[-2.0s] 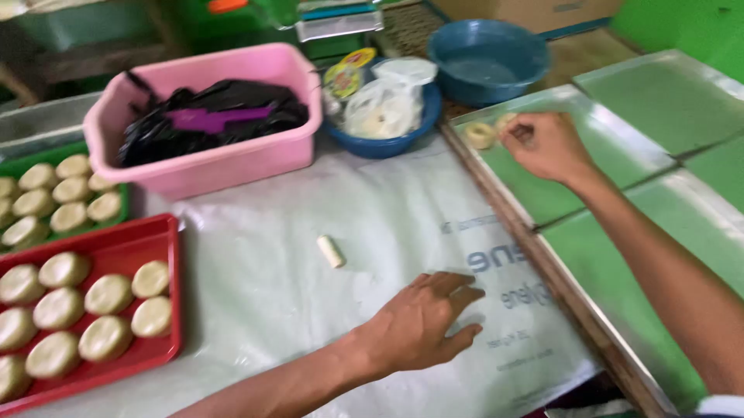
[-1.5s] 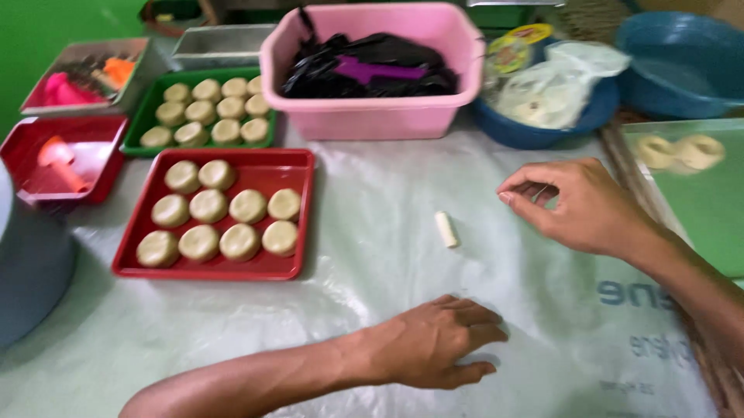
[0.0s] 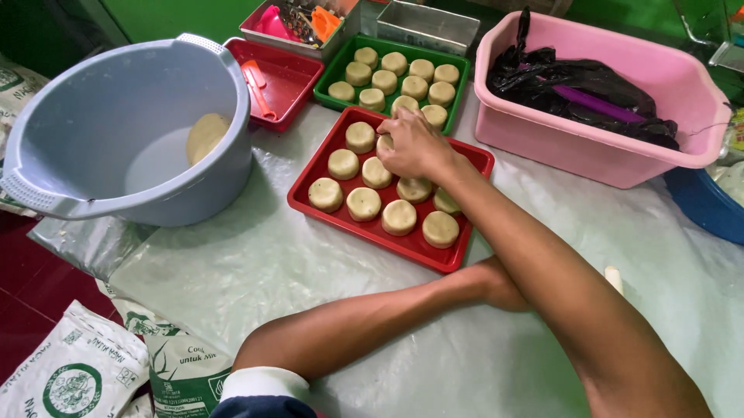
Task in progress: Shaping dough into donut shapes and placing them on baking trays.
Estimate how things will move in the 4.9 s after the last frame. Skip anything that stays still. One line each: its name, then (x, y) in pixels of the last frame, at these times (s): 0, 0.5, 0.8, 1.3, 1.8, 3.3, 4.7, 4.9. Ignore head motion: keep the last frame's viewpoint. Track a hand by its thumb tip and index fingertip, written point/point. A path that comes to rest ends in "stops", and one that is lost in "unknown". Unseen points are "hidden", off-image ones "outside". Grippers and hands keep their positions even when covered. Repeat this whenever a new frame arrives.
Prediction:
small white stick: (613, 280) (613, 280) (613, 280) (613, 280) (613, 280) (616, 244) (618, 252) (616, 254)
round dough piece: (387, 146) (395, 149) (402, 149) (540, 171) (602, 232) (596, 258) stops
left hand: (544, 277)/(533, 281) (541, 280)/(536, 284) (558, 290)/(541, 292) (540, 240)/(561, 233) (620, 225)/(597, 229) (603, 288)/(599, 244) stops
right hand: (384, 149)/(383, 135) (391, 152)/(396, 142) (401, 158)/(402, 139) (553, 167)/(548, 136) (603, 265)/(622, 206) (633, 252)/(633, 229) (630, 259)/(622, 244) (624, 264)/(625, 247)

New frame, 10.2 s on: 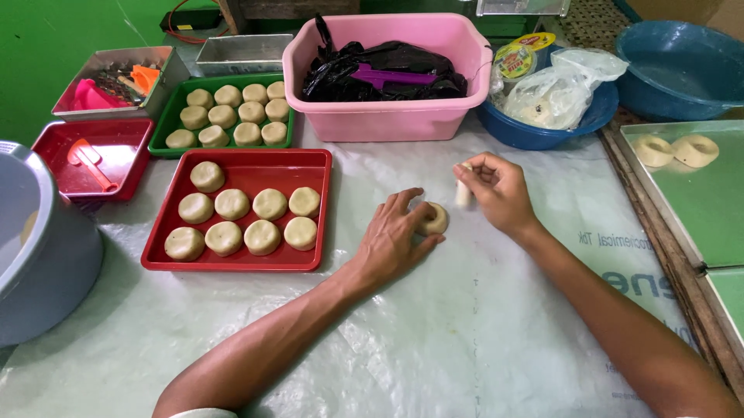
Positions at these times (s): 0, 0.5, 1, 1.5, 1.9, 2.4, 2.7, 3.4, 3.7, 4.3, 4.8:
small white stick: (464, 188) (455, 200) (466, 226) stops
left hand: (440, 239)/(431, 218) (440, 237)/(428, 221) (428, 213)/(419, 195) (430, 217)/(418, 190) (433, 223)/(418, 189) (422, 208)/(412, 185) (420, 203)/(413, 186) (428, 214)/(414, 188) (428, 212)/(415, 188) (415, 206)/(413, 186) (420, 207)/(413, 184)
right hand: (453, 170)/(456, 172) (445, 200)/(444, 197) (438, 208)/(439, 195) (439, 210)/(439, 198) (441, 198)/(439, 194) (438, 199)/(438, 197) (436, 218)/(436, 197) (436, 200)/(434, 200) (441, 222)/(437, 202) (436, 203)/(435, 198) (430, 197)/(434, 196)

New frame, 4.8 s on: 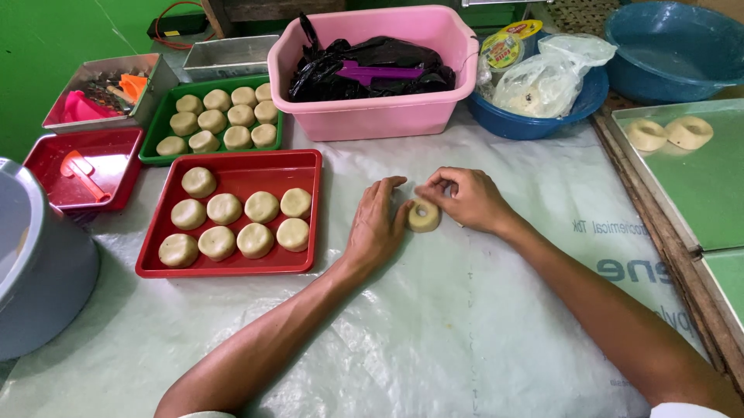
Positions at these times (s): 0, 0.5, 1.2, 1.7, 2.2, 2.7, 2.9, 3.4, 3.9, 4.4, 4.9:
round dough piece: (422, 215) (423, 215) (457, 173) outside outside outside outside outside outside hidden hidden
left hand: (412, 205)/(405, 181) (413, 207)/(409, 208) (414, 177)/(393, 148) (600, 252)/(589, 221) (735, 317)/outside (739, 317)/outside (736, 317)/(743, 286) (739, 322)/outside (739, 337)/outside (496, 339)/(496, 318) (350, 270)/(343, 255)
right hand: (422, 194)/(427, 193) (429, 198)/(429, 202) (443, 171)/(435, 152) (719, 76)/(709, 62) outside outside/(743, 128) outside/(740, 126) outside outside (593, 115)/(583, 109) (280, 209)/(276, 206)

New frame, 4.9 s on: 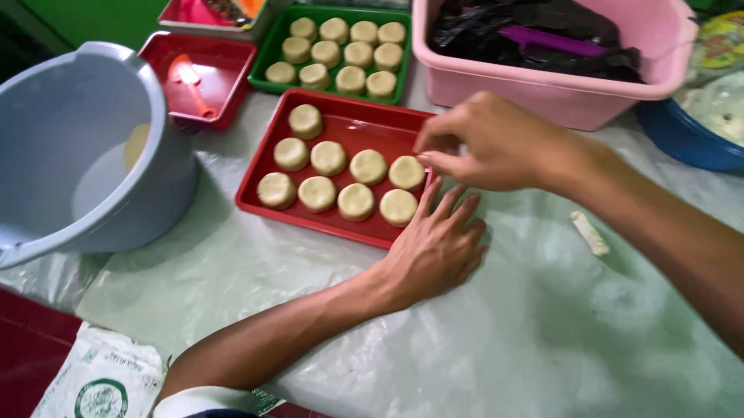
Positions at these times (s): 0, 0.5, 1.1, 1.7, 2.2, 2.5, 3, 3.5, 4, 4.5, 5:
round dough piece: (305, 121) (315, 118) (311, 115) (322, 106) (576, 168) (543, 179) (550, 206) (558, 221) (554, 212) (568, 219) (529, 177)
left hand: (480, 247)/(475, 227) (469, 241)/(460, 237) (473, 230)/(475, 210) (485, 242)/(474, 204) (529, 215)/(515, 177) (559, 170)/(550, 182) (599, 208)/(572, 212) (609, 249)/(590, 230) (594, 224)/(581, 214) (578, 209)/(578, 215) (561, 181)/(545, 166)
right hand: (435, 159)/(424, 153) (306, 132)/(317, 105) (291, 121)/(307, 118) (317, 109)/(322, 76) (599, 160)/(599, 140) (571, 208)/(579, 154) (547, 226)/(560, 183) (562, 228)/(563, 183) (555, 226)/(567, 192) (558, 223)/(571, 199) (603, 205)/(615, 150)

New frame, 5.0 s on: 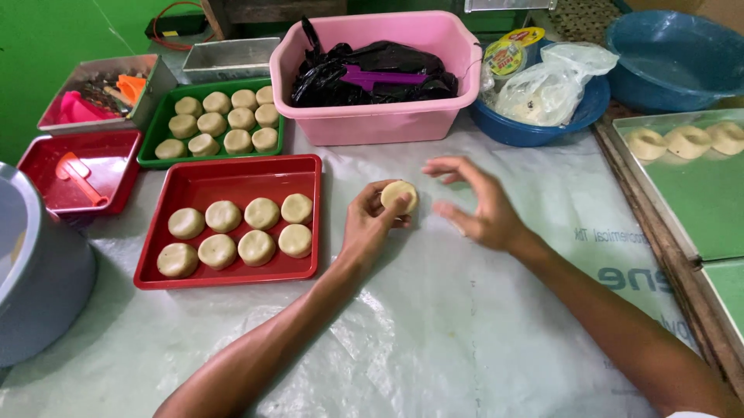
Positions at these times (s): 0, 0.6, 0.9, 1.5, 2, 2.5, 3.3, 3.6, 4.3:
small white stick: (462, 228) (451, 195) (428, 208) (428, 213) (428, 216) stops
round dough piece: (399, 197) (422, 230) stops
left hand: (406, 195)/(399, 186) (433, 251)/(426, 214) stops
right hand: (429, 207)/(426, 163) (447, 201)/(445, 185) (432, 213)/(424, 193) (432, 221)/(422, 205) (433, 221)/(423, 205) (430, 223)/(423, 213) (426, 228)/(425, 216) (423, 225)/(415, 219) (422, 227)/(429, 214)

